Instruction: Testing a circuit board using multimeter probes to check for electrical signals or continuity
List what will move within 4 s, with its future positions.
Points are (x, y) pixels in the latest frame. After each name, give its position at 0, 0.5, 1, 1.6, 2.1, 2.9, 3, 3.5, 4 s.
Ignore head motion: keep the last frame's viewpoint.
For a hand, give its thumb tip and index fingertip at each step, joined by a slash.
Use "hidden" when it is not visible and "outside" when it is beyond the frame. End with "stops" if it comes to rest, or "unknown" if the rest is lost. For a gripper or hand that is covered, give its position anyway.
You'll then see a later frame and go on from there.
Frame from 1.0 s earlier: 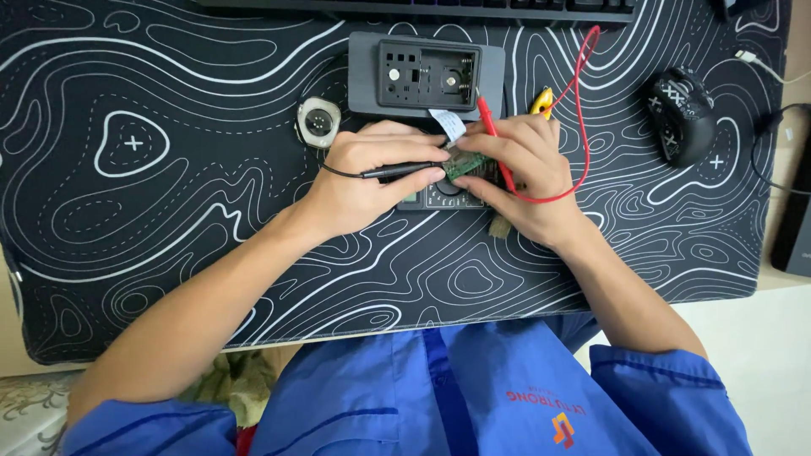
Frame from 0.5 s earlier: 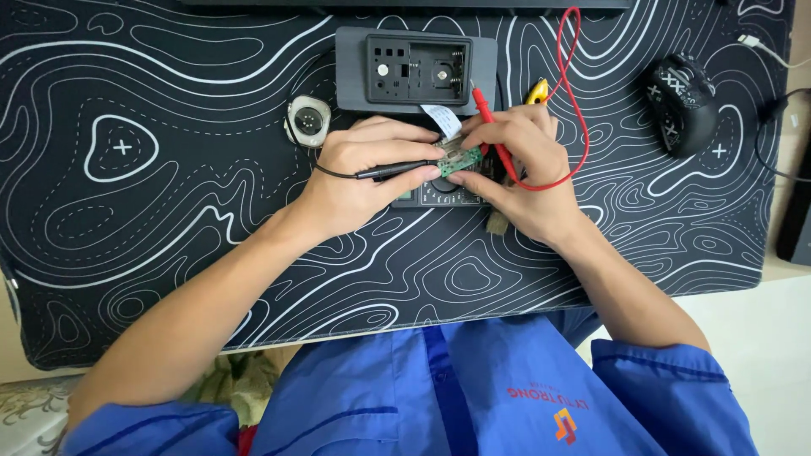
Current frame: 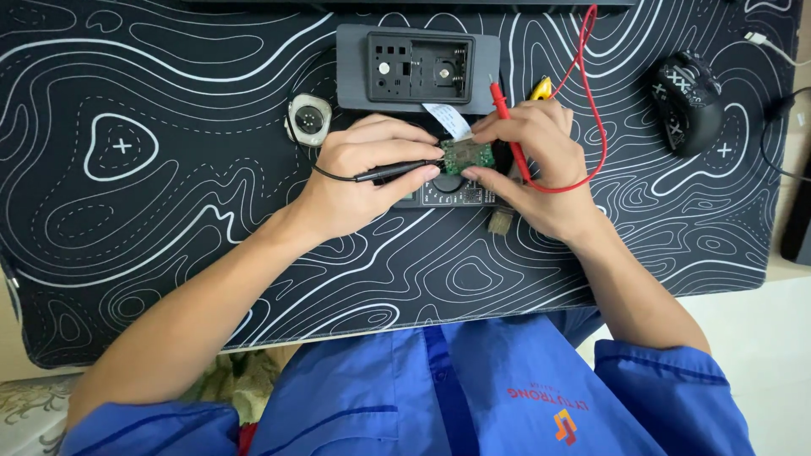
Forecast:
red multimeter probe: (509, 129) (502, 132) (501, 139) (535, 171) (744, 95) (736, 94) (734, 90) (723, 94) (729, 89)
right hand: (463, 170)/(473, 139) (460, 167)/(470, 137) (460, 172)/(467, 139) (509, 180)/(501, 161) (686, 126)/(733, 74) (671, 122)/(714, 76) (669, 119)/(711, 73) (666, 114)/(699, 74) (674, 114)/(704, 72)

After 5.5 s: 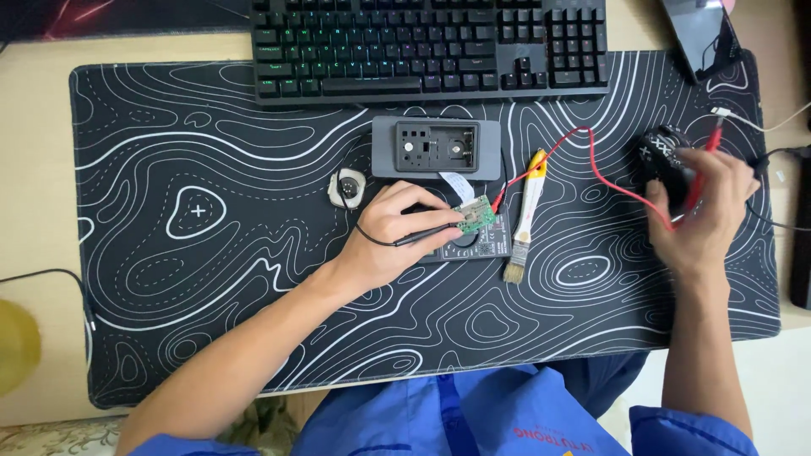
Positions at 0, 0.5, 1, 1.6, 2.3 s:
right hand: (655, 181)/(684, 153) (666, 175)/(663, 159) (664, 174)/(660, 160) (663, 174)/(675, 147) (654, 173)/(679, 142)

